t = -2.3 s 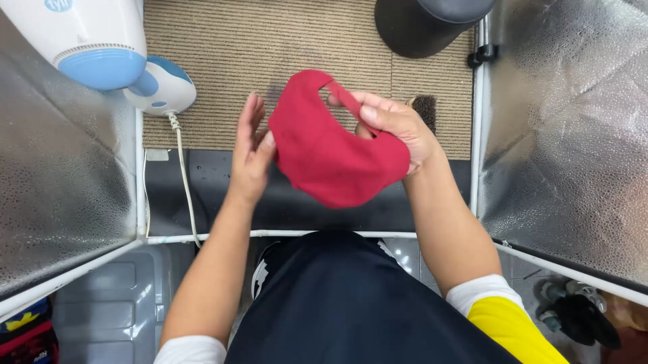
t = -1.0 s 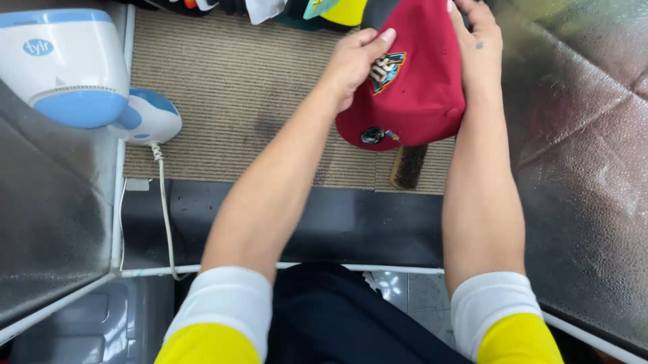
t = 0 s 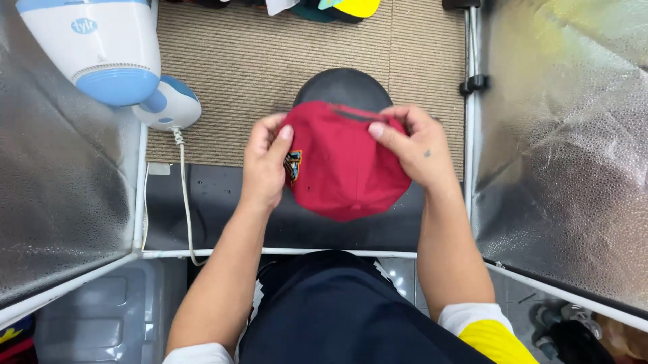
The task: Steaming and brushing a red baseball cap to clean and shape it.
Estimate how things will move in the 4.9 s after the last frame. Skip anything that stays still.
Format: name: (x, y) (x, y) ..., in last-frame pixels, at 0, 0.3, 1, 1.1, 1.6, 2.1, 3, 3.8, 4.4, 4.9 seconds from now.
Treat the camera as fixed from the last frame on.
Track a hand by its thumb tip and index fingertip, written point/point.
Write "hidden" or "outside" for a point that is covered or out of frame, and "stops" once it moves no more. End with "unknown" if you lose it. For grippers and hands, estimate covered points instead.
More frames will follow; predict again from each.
red baseball cap: (346, 160) (350, 128) (341, 134) (341, 134) (341, 135) (343, 134) (340, 137) stops
left hand: (290, 126)/(289, 115) (311, 72)/(307, 76) (280, 82)/(275, 82) (279, 131)/(274, 131) (289, 176)/(290, 173) (292, 181)/(291, 169) (305, 186)/(293, 176) (316, 64)/(309, 68) (315, 68)/(313, 77) (320, 67)/(311, 77)
right hand: (372, 128)/(383, 112) (367, 60)/(378, 70) (362, 67)/(361, 59) (364, 67)/(362, 60) (361, 67)/(356, 57) (351, 66)/(348, 66) (399, 139)/(404, 125) (362, 63)/(364, 67) (353, 72)/(342, 78) (376, 63)/(375, 77)

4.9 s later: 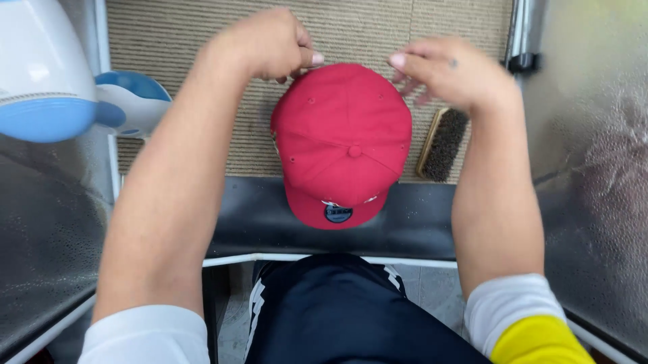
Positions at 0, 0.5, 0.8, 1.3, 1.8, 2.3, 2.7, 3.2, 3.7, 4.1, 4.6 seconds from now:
red baseball cap: (341, 144) (341, 145) (340, 140) (329, 129) (330, 141) (325, 153) (339, 148) (340, 136) (329, 132) stops
wooden bristle brush: (442, 144) (442, 144) (442, 144) (442, 144) (442, 144) (442, 144) (441, 147) (438, 151) (436, 154) (462, 145) (374, 178)
left hand: (320, 60)/(308, 73) (288, 77)/(290, 99) (287, 72)/(286, 97) (282, 51)/(269, 87) (282, 136)/(259, 98) (286, 127)/(262, 83) (318, 129)/(290, 86) (347, 148)/(304, 107) (288, 189)/(285, 182) (291, 192)/(285, 186) (293, 192)/(286, 185)
right hand: (393, 61)/(391, 74) (389, 88)/(386, 96) (391, 85)/(388, 94) (385, 93)/(387, 93) (400, 110)/(386, 97) (359, 105)/(347, 74) (320, 40)/(332, 67) (337, 52)/(329, 55) (439, 111)/(467, 102) (486, 131)/(507, 101) (376, 197)/(391, 170)

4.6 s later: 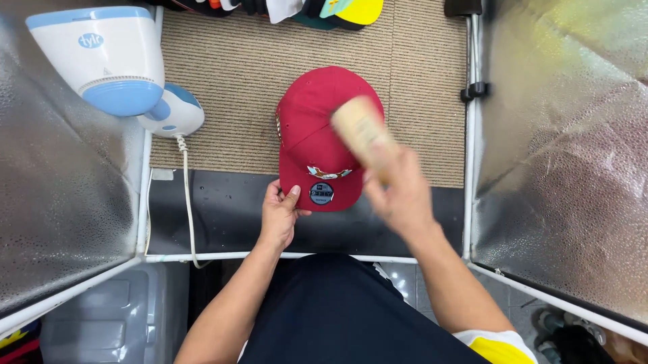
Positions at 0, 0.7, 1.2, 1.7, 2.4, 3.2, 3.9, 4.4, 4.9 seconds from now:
wooden bristle brush: (364, 134) (414, 110) (389, 145) (369, 93) (350, 129) (342, 49) (326, 88) (362, 99) (392, 109)
right hand: (367, 174)/(378, 149) (412, 130)/(435, 101) (388, 163)/(399, 142) (367, 126)/(374, 103) (353, 164)/(352, 134) (359, 78)/(357, 61) (339, 111)/(341, 91) (366, 83)/(362, 85) (396, 114)/(401, 103)

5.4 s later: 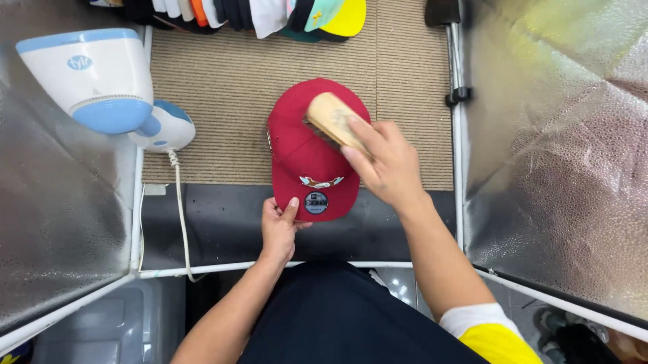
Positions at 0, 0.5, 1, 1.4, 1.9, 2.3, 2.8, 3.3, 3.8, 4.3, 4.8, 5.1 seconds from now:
red baseball cap: (316, 149) (311, 145) (322, 151) (320, 148) (320, 152) (321, 155) (321, 152) (321, 152) (328, 163) (321, 160) stops
wooden bristle brush: (338, 124) (351, 112) (300, 80) (313, 66) (336, 68) (362, 89) (359, 84) (260, 121) (325, 113) (280, 109) (267, 155) (268, 155)
left hand: (293, 198)/(287, 198) (322, 171)/(290, 136) (309, 106)/(303, 87) (318, 67)/(316, 61) (338, 76)/(335, 71) (361, 107)/(356, 94) (360, 99)/(356, 88) (253, 118)/(245, 109) (334, 136)/(327, 119) (278, 109)/(266, 113) (268, 166)/(264, 165) (272, 162)/(259, 148)
right hand: (346, 150)/(351, 122) (328, 142)/(375, 119) (320, 175)/(322, 154) (321, 173)/(323, 155) (320, 175)/(322, 155) (319, 175)/(322, 154) (319, 174)/(323, 155) (352, 137)/(373, 106) (357, 148)/(366, 121) (356, 145)/(365, 121) stops

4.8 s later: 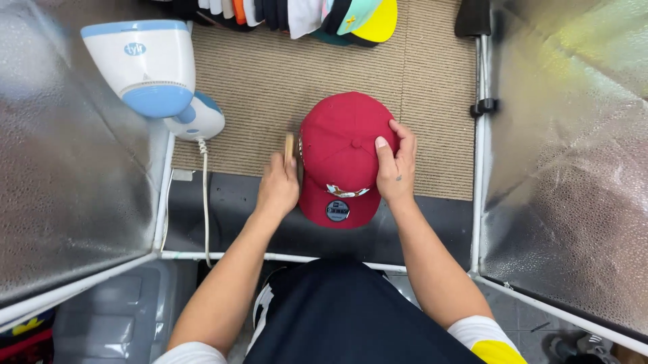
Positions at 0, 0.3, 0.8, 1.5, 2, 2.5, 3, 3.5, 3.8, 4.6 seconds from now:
red baseball cap: (345, 158) (347, 158) (346, 157) (346, 164) (349, 157) (349, 154) (346, 158) (341, 162) (346, 157) (345, 144)
wooden bristle brush: (291, 150) (293, 149) (292, 135) (395, 110) (355, 141) (345, 182) (320, 140) (334, 98) (400, 111) (422, 127)
left hand: (292, 160)/(287, 160) (297, 155)/(285, 141) (293, 143)/(286, 143) (392, 124)/(384, 112) (354, 168)/(355, 144) (345, 203)/(333, 180) (318, 197)/(309, 190) (317, 196)/(311, 191) (316, 195)/(311, 189) (310, 183)/(307, 177)
right hand: (381, 142)/(392, 122) (381, 143)/(392, 122) (381, 142)/(391, 122) (398, 144)/(401, 128) (399, 142)/(402, 125) (354, 189)/(362, 146) (335, 157)/(325, 145) (352, 113)/(349, 120) (406, 120)/(407, 100) (402, 149)/(413, 133)

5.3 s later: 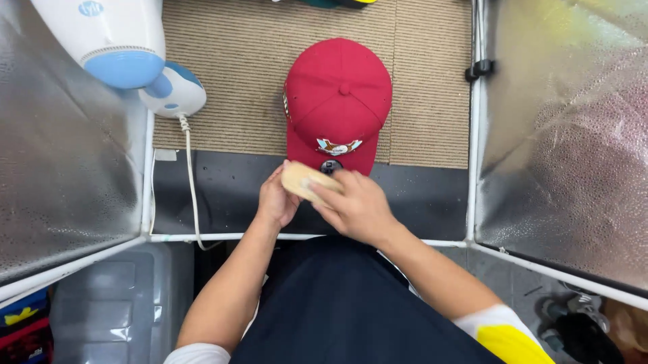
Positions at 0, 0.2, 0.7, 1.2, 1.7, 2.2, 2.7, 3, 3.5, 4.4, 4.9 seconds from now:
wooden bristle brush: (310, 183) (296, 161) (367, 168) (337, 190) (332, 176) (293, 146) (395, 161) (349, 167) (382, 154) (295, 175) (408, 136)
left hand: (285, 162)/(294, 165) (284, 161)/(296, 163) (315, 165)/(305, 162) (320, 164)/(310, 160) (315, 176)/(308, 168) (312, 174)/(312, 169) (305, 174)/(304, 171) (317, 165)/(309, 162) (316, 163)/(309, 161) (305, 175)/(304, 167) (305, 172)/(306, 170)
right hand: (315, 205)/(313, 188) (299, 185)/(299, 168) (368, 191)/(375, 172) (343, 206)/(343, 194) (335, 198)/(334, 181) (296, 170)/(297, 157) (396, 181)/(401, 166) (355, 188)/(357, 173) (383, 174)/(388, 158) (312, 188)/(305, 172) (407, 155)/(425, 136)

